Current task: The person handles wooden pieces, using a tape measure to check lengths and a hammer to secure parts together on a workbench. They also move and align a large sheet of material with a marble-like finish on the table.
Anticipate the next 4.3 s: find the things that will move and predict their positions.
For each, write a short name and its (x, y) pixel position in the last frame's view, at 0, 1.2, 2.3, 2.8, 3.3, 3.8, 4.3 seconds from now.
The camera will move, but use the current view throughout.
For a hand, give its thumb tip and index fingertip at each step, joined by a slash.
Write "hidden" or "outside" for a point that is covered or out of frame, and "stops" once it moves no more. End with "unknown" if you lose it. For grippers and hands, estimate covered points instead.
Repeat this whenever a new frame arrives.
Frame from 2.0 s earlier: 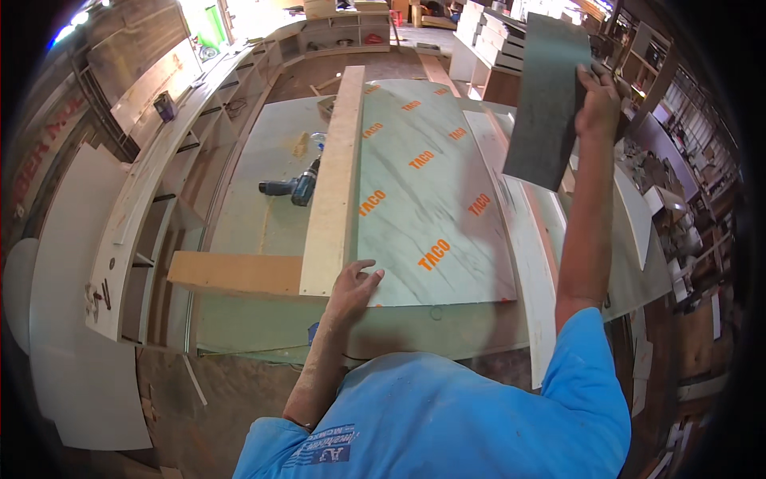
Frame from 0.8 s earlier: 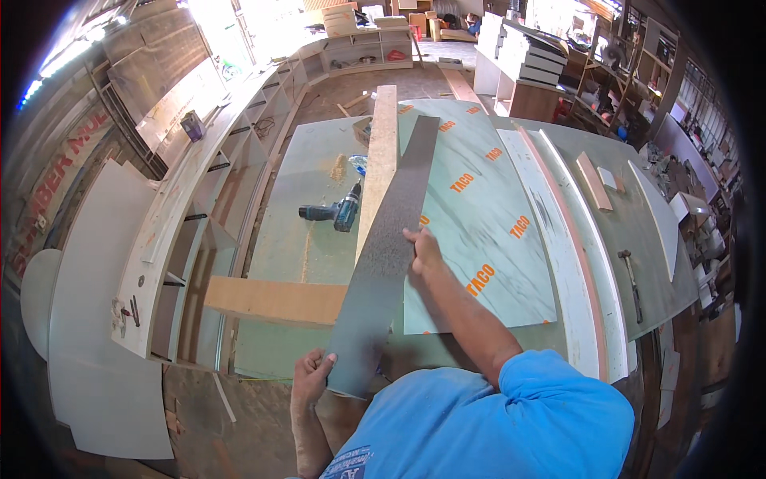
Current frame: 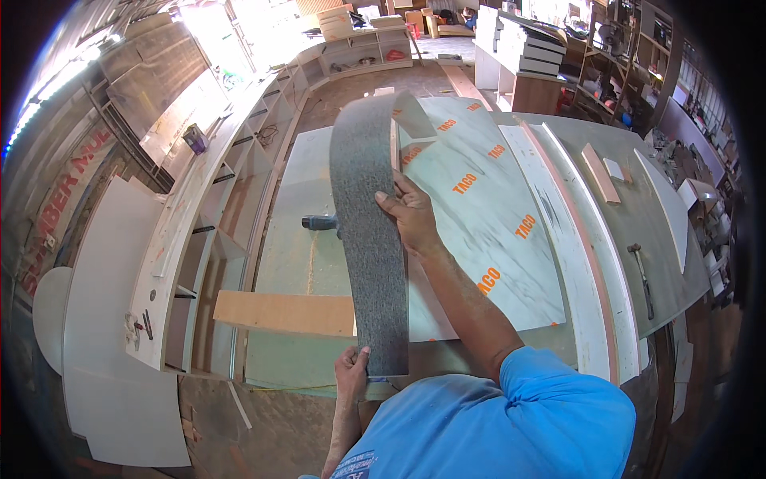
dark grey-backed laminate strip: (365, 192) (378, 209) (375, 225) (381, 203) (388, 201) (388, 284) (388, 284)
large marble-pattern TACO laminate sheet: (475, 210) (475, 210) (475, 210) (475, 210) (475, 210) (486, 213) (502, 210)
left hand: (366, 349)/(364, 361) (356, 329)/(361, 332) (359, 284)/(353, 282) (357, 282)/(354, 278) (355, 280)/(350, 278) (424, 302)/(421, 294) (465, 342)/(445, 316)
right hand: (379, 196)/(380, 168) (391, 249)/(401, 232) (393, 341)/(401, 303) (393, 345)/(392, 311) (411, 329)/(420, 306) (514, 329)/(513, 331) (533, 298)/(536, 293)

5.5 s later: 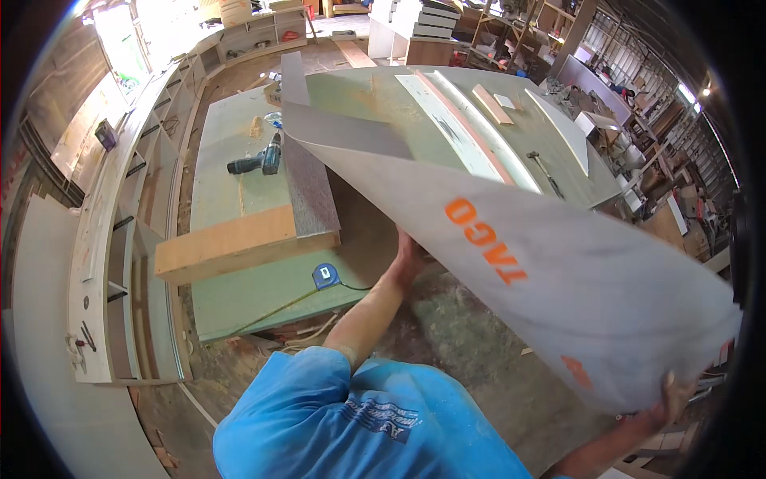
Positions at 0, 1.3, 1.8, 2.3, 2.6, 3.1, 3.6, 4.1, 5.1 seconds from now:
large marble-pattern TACO laminate sheet: (515, 245) (570, 300) (521, 296) (503, 334) (495, 333) (507, 330) (508, 313) (501, 300) (502, 286)
left hand: (406, 216)/(430, 214) (497, 316)/(523, 312) (450, 333)/(463, 326) (440, 339)/(434, 348) (439, 339)/(428, 348) (453, 322)/(442, 335) (453, 286)/(429, 295) (444, 279)/(418, 286) (442, 264)/(419, 272)
right hand: (671, 370)/(691, 347) (606, 459)/(613, 452) (598, 464)/(600, 451) (574, 451)/(584, 446) (545, 465)/(550, 455) (539, 464)/(539, 461) (543, 460)/(550, 455) (542, 452)/(544, 451) (553, 446)/(563, 442)

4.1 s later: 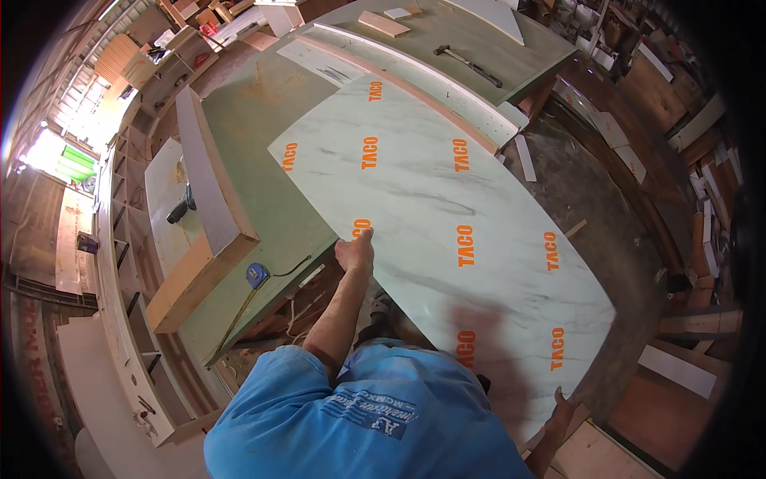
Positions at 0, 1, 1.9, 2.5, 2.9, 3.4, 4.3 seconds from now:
large marble-pattern TACO laminate sheet: (443, 228) (432, 215) (404, 192) (370, 156) (351, 134) (333, 118) (298, 91)
left hand: (369, 230)/(352, 246) (360, 216)/(344, 233) (341, 192)/(327, 209) (308, 154)/(299, 171) (295, 139)/(285, 156) (290, 137)/(281, 153) (302, 157)/(299, 161)
right hand: (560, 388)/(567, 384) (564, 385)/(581, 375) (548, 360)/(558, 358) (506, 310)/(514, 311) (477, 273)/(488, 281) (447, 231)/(451, 240) (350, 145)/(353, 154)

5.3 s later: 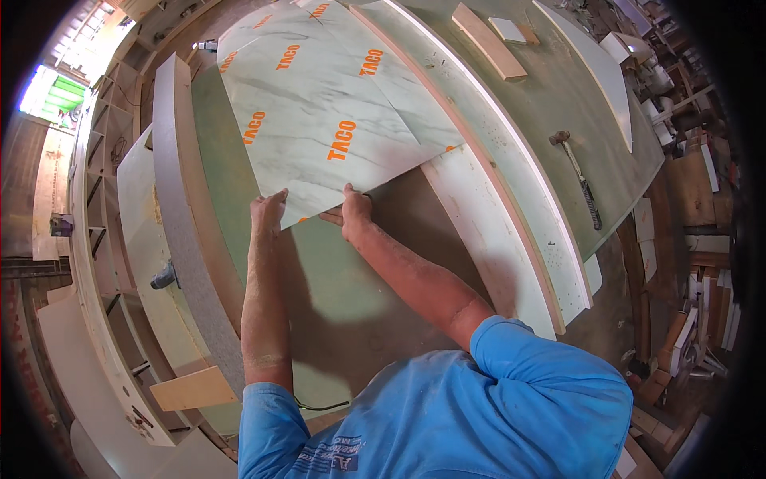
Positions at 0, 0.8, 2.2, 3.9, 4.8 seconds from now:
large marble-pattern TACO laminate sheet: (323, 98) (319, 91) (198, 119) (196, 349) (184, 365)
grey-backed laminate strip with marble TACO face: hidden (400, 78) (391, 40) hidden (188, 316)
left hand: (285, 186)/(278, 195) (278, 168)/(269, 179) (283, 256)/(281, 254) (336, 340)/(327, 330) (328, 349)/(323, 338)
right hand: (348, 184)/(337, 191) (348, 186)/(347, 200) (403, 40)/(404, 29) unknown

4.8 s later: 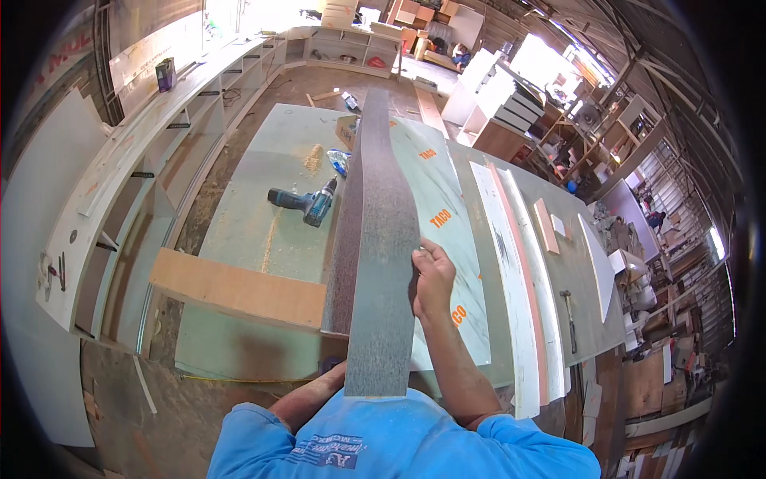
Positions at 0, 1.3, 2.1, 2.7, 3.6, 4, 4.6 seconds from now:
large marble-pattern TACO laminate sheet: (440, 234) (428, 248) (439, 259) stops
grey-backed laminate strip with marble TACO face: (387, 228) (361, 217) stops
left hand: (394, 354)/(381, 349) (393, 347)/(379, 347) (411, 423)/(402, 420) unknown
right hand: (416, 253)/(417, 240) (453, 359)/(448, 369) (446, 462)/(447, 455) (454, 460)/(454, 458) (455, 467)/(454, 467) stops

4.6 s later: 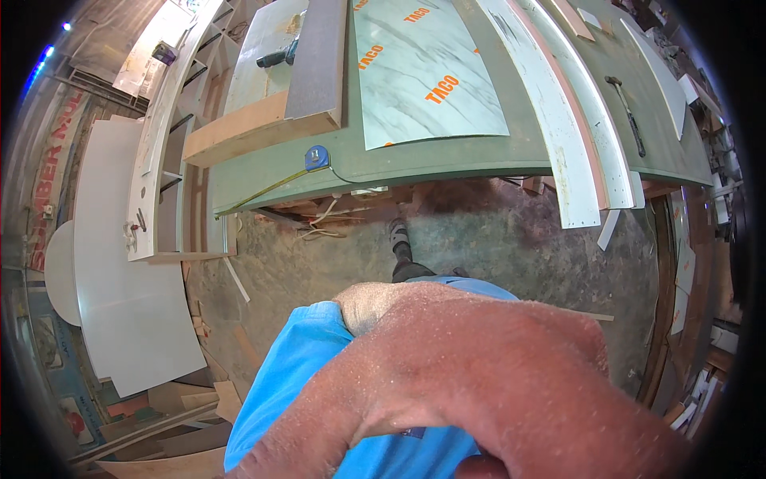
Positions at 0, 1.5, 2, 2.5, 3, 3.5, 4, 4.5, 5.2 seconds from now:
large marble-pattern TACO laminate sheet: (423, 54) (423, 54) (423, 54) (423, 54) outside (626, 250) (550, 462) (428, 372) (495, 360)
right hand: (517, 302)/(517, 303) (516, 300)/(516, 304) (481, 206)/(476, 207) (440, 139)/(436, 145) (455, 145)/(455, 153) (521, 296)/(521, 292) (530, 397)/(542, 378) (556, 443)/(579, 420) outside

